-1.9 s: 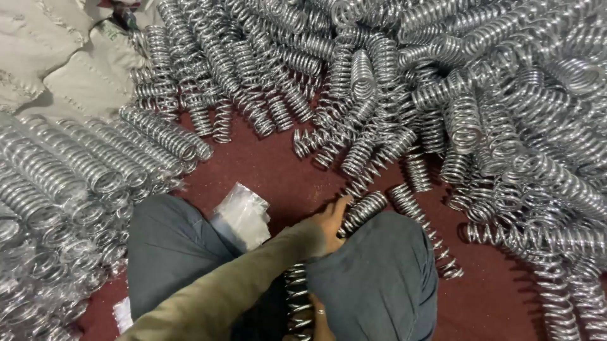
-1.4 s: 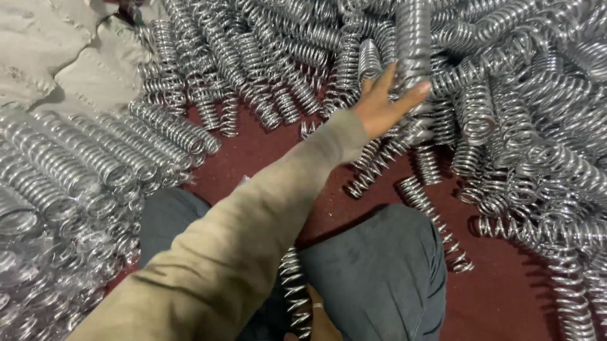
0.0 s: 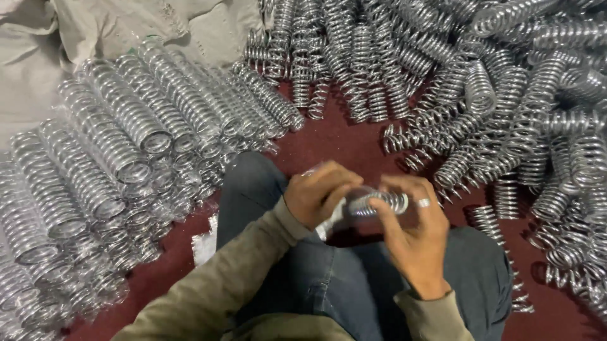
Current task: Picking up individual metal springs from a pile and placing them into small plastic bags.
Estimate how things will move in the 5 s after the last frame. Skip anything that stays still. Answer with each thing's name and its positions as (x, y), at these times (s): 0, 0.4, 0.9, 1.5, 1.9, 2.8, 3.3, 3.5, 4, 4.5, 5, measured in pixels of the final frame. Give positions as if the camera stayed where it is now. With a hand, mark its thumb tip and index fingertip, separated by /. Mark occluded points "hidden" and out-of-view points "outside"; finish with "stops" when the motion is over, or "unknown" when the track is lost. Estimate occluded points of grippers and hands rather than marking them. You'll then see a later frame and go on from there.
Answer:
chrome coil spring: (377, 204) (381, 201) (381, 201) (381, 201) (379, 203) (364, 185) (371, 218) (373, 230) (250, 99) (151, 85) (161, 97)
clear plastic bag: (349, 204) (372, 278) (363, 261) (373, 210) (378, 208) (364, 185) (372, 221) (374, 232) (252, 96) (152, 85) (161, 97)
chrome coil spring: (469, 182) (469, 182) (469, 182) (469, 182) (469, 182) (469, 182) (469, 182) (469, 182) (469, 182) (455, 188) (438, 206)
left hand: (348, 185)/(359, 180) (378, 246)/(376, 243) (370, 200)/(370, 211) (355, 191)/(357, 203) (342, 212)/(341, 200) (365, 231)/(348, 196) (385, 225)/(392, 217) (389, 247)/(400, 223) (241, 129)/(279, 134) (205, 138)/(192, 108) (317, 181)/(299, 163)
right hand: (373, 198)/(383, 183) (386, 233)/(389, 243) (401, 222)/(396, 224) (384, 204)/(383, 202) (366, 204)/(372, 199) (361, 238)/(370, 198) (378, 224)/(391, 231) (387, 234)/(403, 200) (385, 254)/(394, 240) (416, 216)/(437, 204) (412, 201)/(443, 203)

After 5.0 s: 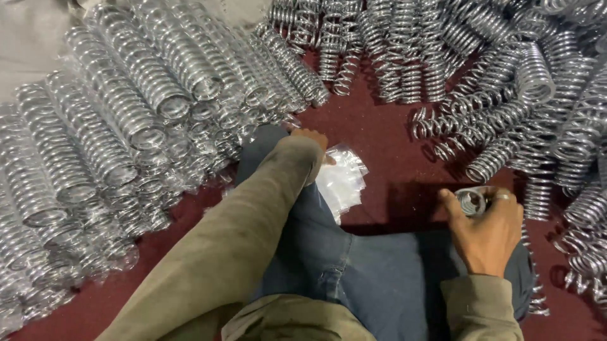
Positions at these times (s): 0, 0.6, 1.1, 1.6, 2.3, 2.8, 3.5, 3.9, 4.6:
chrome coil spring: (471, 202) (403, 199) (410, 200) (410, 200) (410, 200) (402, 202) (401, 189) (406, 195) (405, 226)
clear plastic bag: (340, 180) (338, 145) (390, 253) (382, 284) (402, 220) (398, 202) (405, 183) (402, 194) (402, 227)
left hand: (337, 162)/(319, 141) (325, 138)/(323, 133) (384, 194)/(400, 189) (390, 237)/(393, 259) (391, 186)/(388, 189) (369, 190)/(362, 192) (385, 217)/(378, 188) (390, 212)/(393, 178) (424, 247)/(434, 234)
right hand: (444, 194)/(477, 199) (399, 183)/(424, 178) (447, 206)/(439, 214) (431, 248)/(428, 259) (428, 205)/(418, 199) (401, 188)/(400, 188) (379, 227)/(383, 205) (426, 185)/(422, 184) (424, 242)/(428, 212)

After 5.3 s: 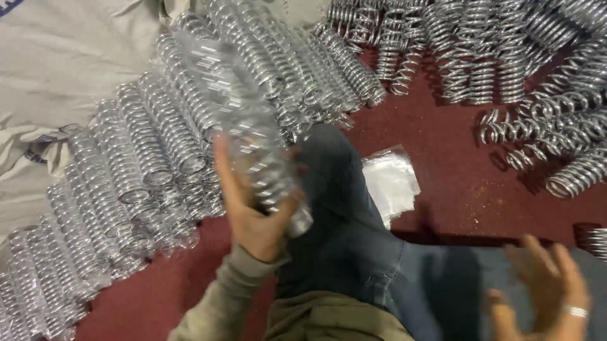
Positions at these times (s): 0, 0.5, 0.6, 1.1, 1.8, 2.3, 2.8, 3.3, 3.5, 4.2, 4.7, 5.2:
chrome coil spring: (249, 133) (196, 84) (194, 84) (227, 71) stops
clear plastic bag: (247, 129) (196, 84) (195, 84) (227, 71) stops
chrome coil spring: (596, 242) (596, 242) (596, 242) (578, 235) (482, 210) (484, 207) (484, 207) (484, 207) (484, 207) (479, 214) (481, 171) (473, 240)
clear plastic bag: hidden hidden hidden (393, 181) (459, 167) (459, 317) (447, 277) (453, 235) (465, 218) (492, 204) (481, 163) (464, 242)
left hand: (300, 192)/(219, 134) (233, 133)/(211, 89) (229, 129)/(212, 91) (378, 169)/(372, 148) (442, 142)/(450, 139) (481, 265)/(481, 259) (485, 204)/(483, 216) (453, 190)/(447, 197) (451, 187)/(444, 194) (434, 202)/(443, 189) (460, 220)/(440, 191) (488, 247)/(497, 225)

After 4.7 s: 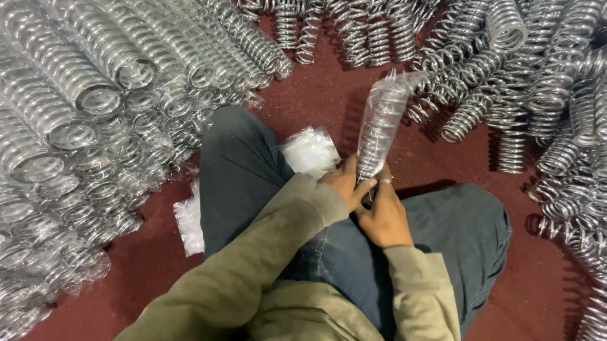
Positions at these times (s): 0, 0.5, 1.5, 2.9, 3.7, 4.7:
chrome coil spring: (379, 133) (369, 207) (179, 178) hidden hidden hidden
clear plastic bag: (383, 123) (374, 205) (211, 158) hidden hidden hidden
chrome coil spring: (442, 98) (442, 98) (442, 98) (447, 98) (377, 164) (383, 160)
clear plastic bag: hidden hidden hidden (321, 160) (316, 151) (383, 264)
left hand: (374, 182)/(355, 157) (393, 205)/(398, 182) (266, 203)/(236, 157) (314, 158)/(302, 136) (297, 134)/(296, 127) (374, 219)/(379, 219)
right hand: (354, 202)/(383, 163) (378, 199)/(372, 192) (275, 258)/(278, 196) (411, 136)/(432, 106) (374, 151)/(401, 154) (423, 206)/(422, 209)

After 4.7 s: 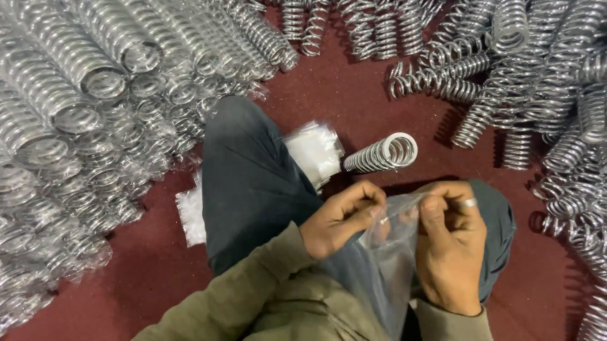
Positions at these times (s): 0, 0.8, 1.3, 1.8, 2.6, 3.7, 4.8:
chrome coil spring: (381, 154) (381, 154) (381, 154) (381, 154) (388, 154) (380, 137) (389, 173)
clear plastic bag: (387, 256) (374, 190) (381, 202) (394, 194) (383, 181) (386, 131) (391, 172)
left hand: (379, 210)/(384, 211) (381, 131)/(384, 136) (390, 124)/(389, 133) (375, 150)/(377, 162) (361, 156)/(365, 161) (371, 176)/(361, 150) (367, 160)/(368, 96)
right hand: (430, 197)/(428, 200) (408, 140)/(401, 143) (423, 147)/(425, 142) (419, 142)/(425, 136) (408, 144)/(407, 136) (352, 192)/(367, 164) (414, 176)/(424, 147)

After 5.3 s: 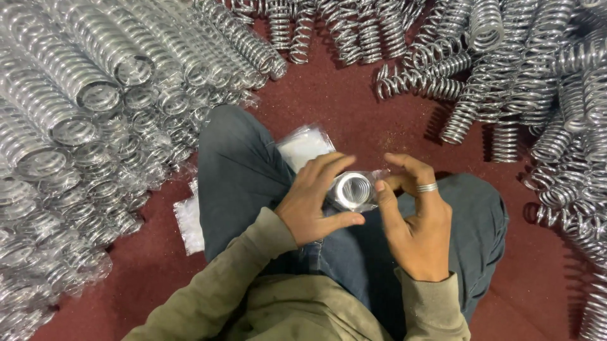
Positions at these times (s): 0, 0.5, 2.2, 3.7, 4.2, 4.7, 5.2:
chrome coil spring: (352, 191) (365, 201) hidden hidden hidden hidden hidden
clear plastic bag: (356, 190) (365, 201) hidden hidden hidden hidden hidden
chrome coil spring: (464, 115) (464, 115) (464, 115) (373, 172) (373, 163) stops
clear plastic bag: hidden hidden (301, 156) (313, 154) (319, 111) (348, 311) (331, 306)
left hand: (362, 220)/(354, 159) (394, 205)/(380, 207) (80, 168)/(97, 157) (295, 135)/(293, 132) (292, 108)/(307, 93) (335, 231)/(359, 228) (316, 327)/(330, 324)
right hand: (380, 183)/(390, 159) (371, 206)/(380, 163) (368, 204)/(367, 180) (345, 180)/(358, 159) (343, 175)/(379, 140) (385, 198)/(384, 201) (380, 252)/(365, 251)

